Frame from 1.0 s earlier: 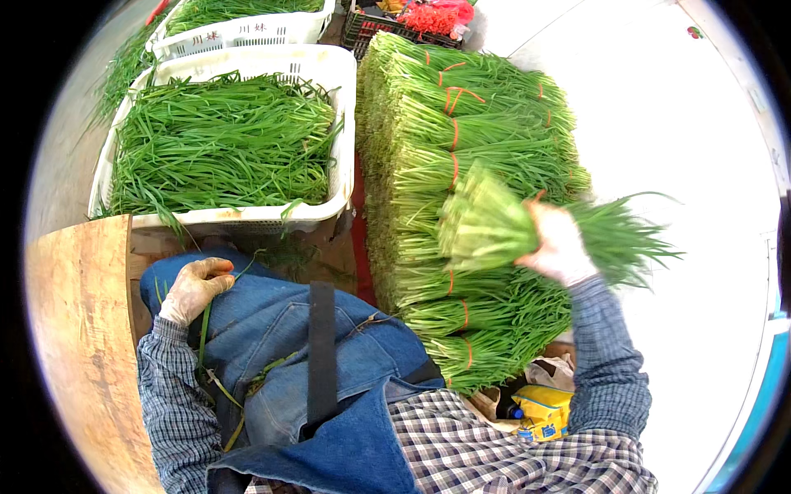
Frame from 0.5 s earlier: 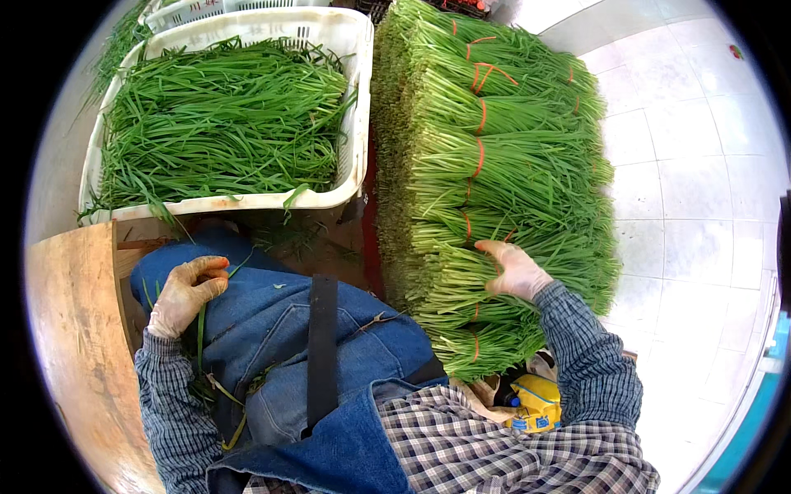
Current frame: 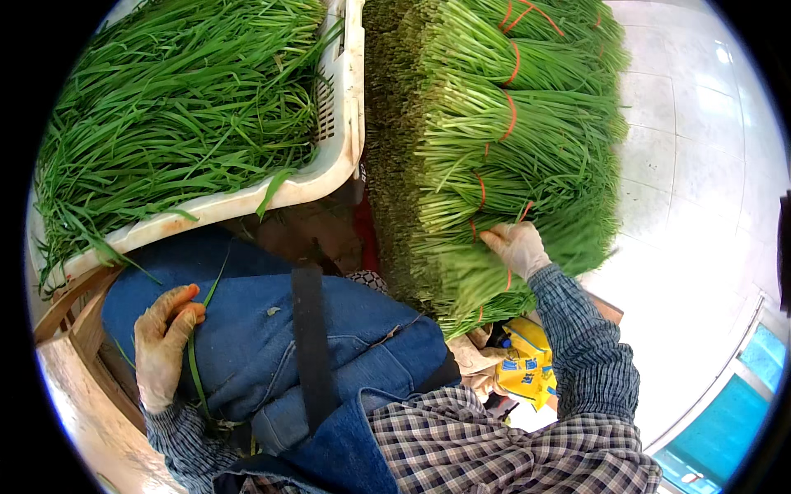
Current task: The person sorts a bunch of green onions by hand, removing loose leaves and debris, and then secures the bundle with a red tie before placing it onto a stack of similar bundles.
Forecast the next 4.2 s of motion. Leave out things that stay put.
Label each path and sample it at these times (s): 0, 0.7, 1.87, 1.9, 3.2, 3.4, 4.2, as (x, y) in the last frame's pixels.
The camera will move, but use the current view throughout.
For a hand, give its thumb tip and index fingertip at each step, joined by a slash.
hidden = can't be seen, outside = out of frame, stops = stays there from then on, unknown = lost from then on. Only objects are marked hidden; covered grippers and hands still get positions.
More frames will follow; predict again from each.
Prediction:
green onion bundle with red tie: (514, 257) (530, 281) (510, 308) (510, 307) (497, 311) stops
left hand: (189, 310)/(189, 289) (194, 316)/(192, 289) (195, 320)/(196, 293) (194, 319)/(196, 293) (188, 297)/(183, 273) (188, 296)/(180, 272) (185, 296)/(175, 276)
right hand: (485, 238)/(495, 237) (472, 288)/(489, 262) (459, 316)/(467, 302) (458, 315)/(466, 301) (543, 123)/(553, 128) (555, 130)/(559, 132) (543, 116)/(550, 121)

